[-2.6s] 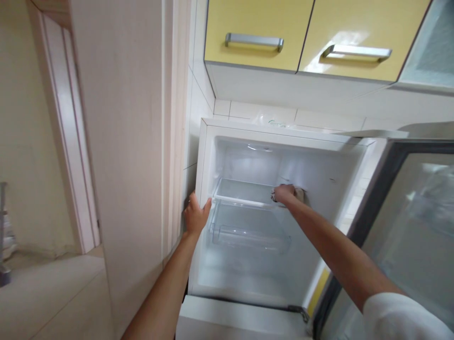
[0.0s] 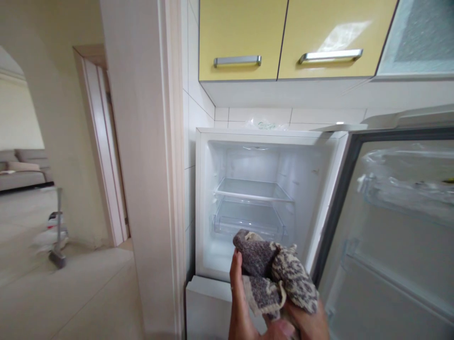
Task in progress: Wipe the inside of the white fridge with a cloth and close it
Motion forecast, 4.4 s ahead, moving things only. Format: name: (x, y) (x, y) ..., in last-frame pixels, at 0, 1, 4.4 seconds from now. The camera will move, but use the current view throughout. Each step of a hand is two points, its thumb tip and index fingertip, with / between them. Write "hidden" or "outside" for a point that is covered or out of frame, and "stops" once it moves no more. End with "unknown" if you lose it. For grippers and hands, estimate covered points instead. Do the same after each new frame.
patterned gray and cream cloth: (274, 274) (230, 278) hidden
white upper fridge door: (396, 244) (396, 244) (285, 259)
left hand: (284, 322)/(237, 255) (253, 300)/(237, 256) unknown
right hand: (277, 292)/(277, 274) (237, 329)/(233, 261) outside

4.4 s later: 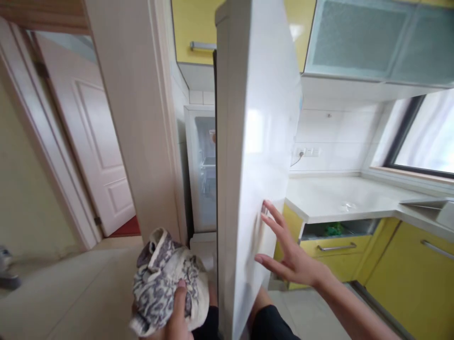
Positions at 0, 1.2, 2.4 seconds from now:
patterned gray and cream cloth: hidden (202, 261) (276, 227)
white upper fridge door: (259, 170) (242, 166) (245, 164)
right hand: (259, 254)/(261, 217) (234, 205)/(223, 192) (273, 239)/(274, 220)

